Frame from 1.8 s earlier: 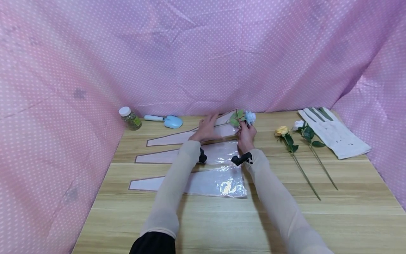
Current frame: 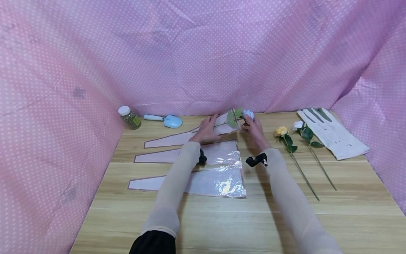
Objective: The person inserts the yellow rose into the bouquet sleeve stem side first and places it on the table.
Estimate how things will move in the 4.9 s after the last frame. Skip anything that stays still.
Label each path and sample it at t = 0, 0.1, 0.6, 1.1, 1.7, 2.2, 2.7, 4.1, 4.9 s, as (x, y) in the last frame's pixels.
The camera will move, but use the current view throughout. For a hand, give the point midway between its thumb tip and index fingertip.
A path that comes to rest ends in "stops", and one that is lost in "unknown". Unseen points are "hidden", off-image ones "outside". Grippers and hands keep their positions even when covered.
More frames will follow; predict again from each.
blue rose: (237, 119) (237, 119) (236, 119) (233, 120) (232, 121) (231, 121) hidden (226, 126) (225, 127)

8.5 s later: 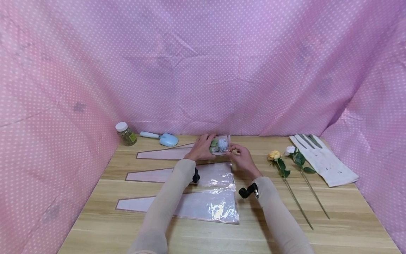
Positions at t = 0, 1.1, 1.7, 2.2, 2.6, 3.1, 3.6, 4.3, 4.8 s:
left hand: (214, 146) (215, 146) (215, 146) (207, 148) (208, 148) (207, 147) (205, 147) (205, 146) (200, 139)
right hand: (227, 154) (228, 155) (228, 153) (230, 154) (231, 153) (231, 153) (229, 151) (237, 145) (245, 139)

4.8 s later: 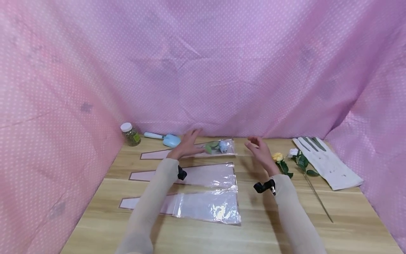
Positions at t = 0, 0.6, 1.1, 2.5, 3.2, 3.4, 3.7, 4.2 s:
clear pink bouquet sleeve: (189, 176) (189, 176) (189, 176) (189, 176) (183, 179) (183, 178) (183, 178) (181, 174)
left hand: (203, 140) (191, 153) (194, 172) (200, 180) unknown
right hand: (248, 141) (250, 152) (242, 170) (233, 178) (231, 177) (232, 176) (232, 174) (231, 170)

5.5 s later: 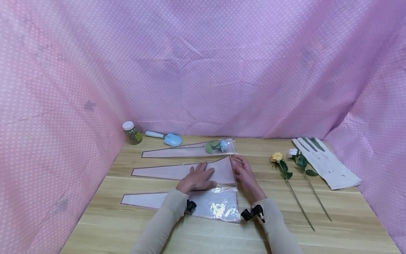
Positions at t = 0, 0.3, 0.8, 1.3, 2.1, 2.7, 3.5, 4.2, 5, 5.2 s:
left hand: (214, 177) (218, 175) (220, 170) (221, 169) (221, 169) (217, 173) (221, 173) (218, 170) stops
right hand: (232, 160) (233, 160) (233, 160) (233, 159) (227, 160) (226, 162) (222, 164) (226, 162) (227, 165) (227, 166)

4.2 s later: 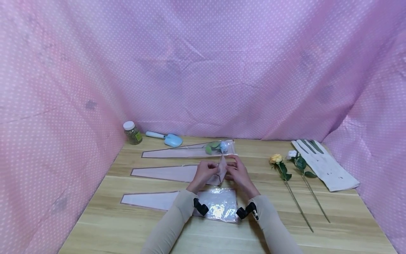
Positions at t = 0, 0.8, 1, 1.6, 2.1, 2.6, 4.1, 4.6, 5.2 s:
right hand: (226, 162) (227, 166) (227, 166) (229, 169) (231, 171) (229, 169) (286, 176) (288, 183) (289, 188)

